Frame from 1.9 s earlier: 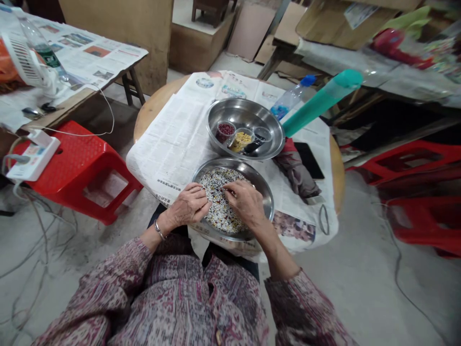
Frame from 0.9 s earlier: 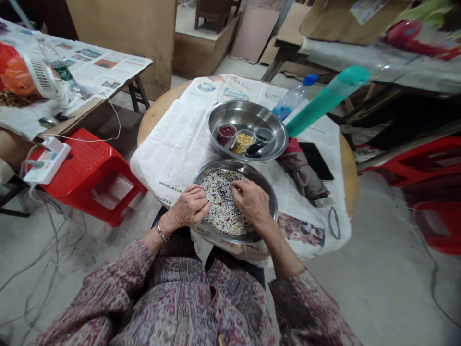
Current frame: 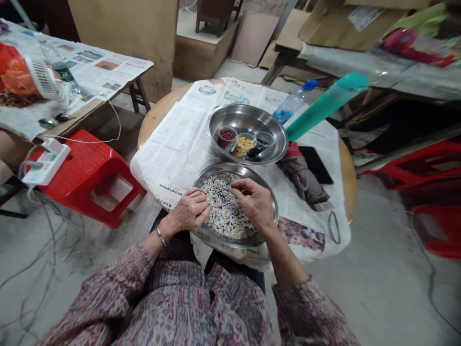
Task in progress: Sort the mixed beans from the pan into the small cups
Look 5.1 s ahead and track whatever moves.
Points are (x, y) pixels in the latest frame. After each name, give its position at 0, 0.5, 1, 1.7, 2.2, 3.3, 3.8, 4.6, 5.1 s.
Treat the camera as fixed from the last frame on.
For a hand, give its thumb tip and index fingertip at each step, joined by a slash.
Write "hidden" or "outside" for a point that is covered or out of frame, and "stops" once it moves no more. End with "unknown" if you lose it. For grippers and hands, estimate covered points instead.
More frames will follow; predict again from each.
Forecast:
left hand: (211, 207)/(206, 215) (211, 208)/(205, 215) (211, 207)/(205, 215) (211, 206)/(205, 214) (212, 206)/(205, 214) (212, 208)/(215, 212) (212, 208)/(214, 212) (210, 218)/(219, 197) (227, 200)/(232, 191)
right hand: (231, 187)/(230, 187) (233, 144)/(233, 145) (247, 140)/(245, 139) (248, 148)/(245, 149) (233, 195)/(228, 194) (267, 137)/(265, 137) (260, 144)/(258, 142) (237, 214)/(236, 220) (237, 199)/(235, 191)

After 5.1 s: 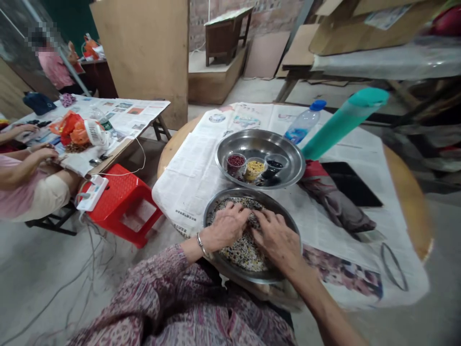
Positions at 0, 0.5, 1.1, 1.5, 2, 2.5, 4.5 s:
left hand: (242, 226)/(247, 217) (231, 230)/(241, 232) (241, 215)/(247, 215) (265, 252)/(278, 225) (237, 243)/(240, 239) (250, 223)/(254, 216) (236, 156)/(239, 159)
right hand: (254, 226)/(251, 216) (254, 235)/(242, 232) (273, 237)/(261, 224) (282, 245)/(276, 220) (279, 244)/(270, 222) (279, 244)/(268, 224) (265, 237)/(258, 233)

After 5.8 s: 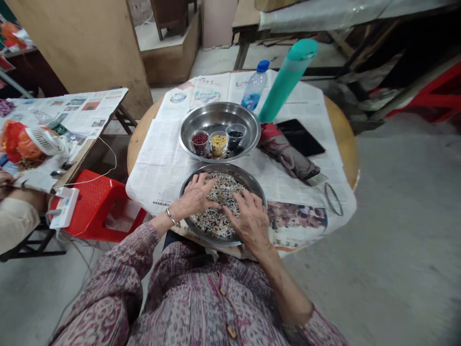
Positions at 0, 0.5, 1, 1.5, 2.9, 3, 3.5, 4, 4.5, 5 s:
left hand: (216, 203)/(218, 182) (213, 218)/(218, 209) (223, 204)/(230, 202) (221, 202)/(227, 201) (218, 192)/(221, 186) (217, 197)/(219, 187) (217, 231)/(217, 231) (199, 209)/(205, 207) (206, 211)/(211, 209) (207, 210)/(209, 212)
right hand: (228, 206)/(232, 194) (237, 207)/(229, 197) (238, 208)/(228, 200) (245, 207)/(233, 194) (233, 194)/(226, 185) (230, 194)/(226, 185) (231, 226)/(228, 222) (214, 216)/(208, 212) (222, 176)/(219, 176) (221, 141)/(221, 142)

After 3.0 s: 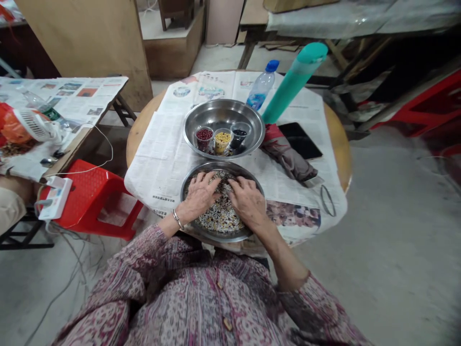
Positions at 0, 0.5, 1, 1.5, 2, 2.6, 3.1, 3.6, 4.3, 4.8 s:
left hand: (219, 193)/(221, 184) (217, 227)/(216, 227) (200, 205)/(206, 203) (207, 207)/(211, 205) (208, 207)/(209, 208) (208, 207)/(210, 207) (204, 202)/(212, 197) (197, 200)/(208, 191) (197, 203)/(204, 206) (197, 203)/(203, 205)
right hand: (231, 192)/(227, 183) (231, 222)/(228, 219) (214, 212)/(208, 208) (226, 172)/(222, 172) (226, 139)/(224, 139) (224, 140)/(221, 143) (219, 212)/(216, 215) (204, 207)/(202, 198) (210, 223)/(203, 209) (222, 183)/(218, 178)

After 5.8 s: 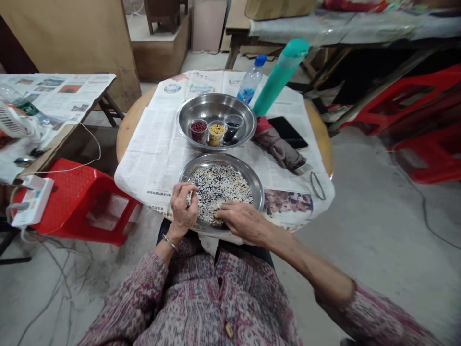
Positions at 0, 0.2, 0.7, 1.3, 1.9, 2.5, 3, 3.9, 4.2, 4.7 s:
right hand: (224, 217)/(217, 220) (226, 193)/(214, 188) (211, 194)/(202, 193) (232, 191)/(231, 185) (207, 180)/(200, 178) (226, 195)/(220, 196) (215, 200)/(210, 202) (230, 126)/(230, 125) (229, 126)/(230, 127) (221, 165)/(220, 169)

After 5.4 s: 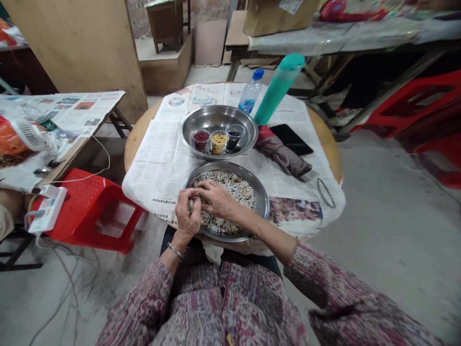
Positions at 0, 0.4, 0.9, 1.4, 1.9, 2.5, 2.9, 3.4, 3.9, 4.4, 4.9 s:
right hand: (199, 201)/(194, 194) (232, 186)/(225, 184) (221, 221)/(213, 220) (221, 190)/(222, 179) (203, 199)/(199, 200) (227, 192)/(220, 188) (203, 206)/(198, 202) (233, 220)/(228, 199) (218, 191)/(212, 191) (218, 218)/(212, 205) (214, 224)/(201, 222)

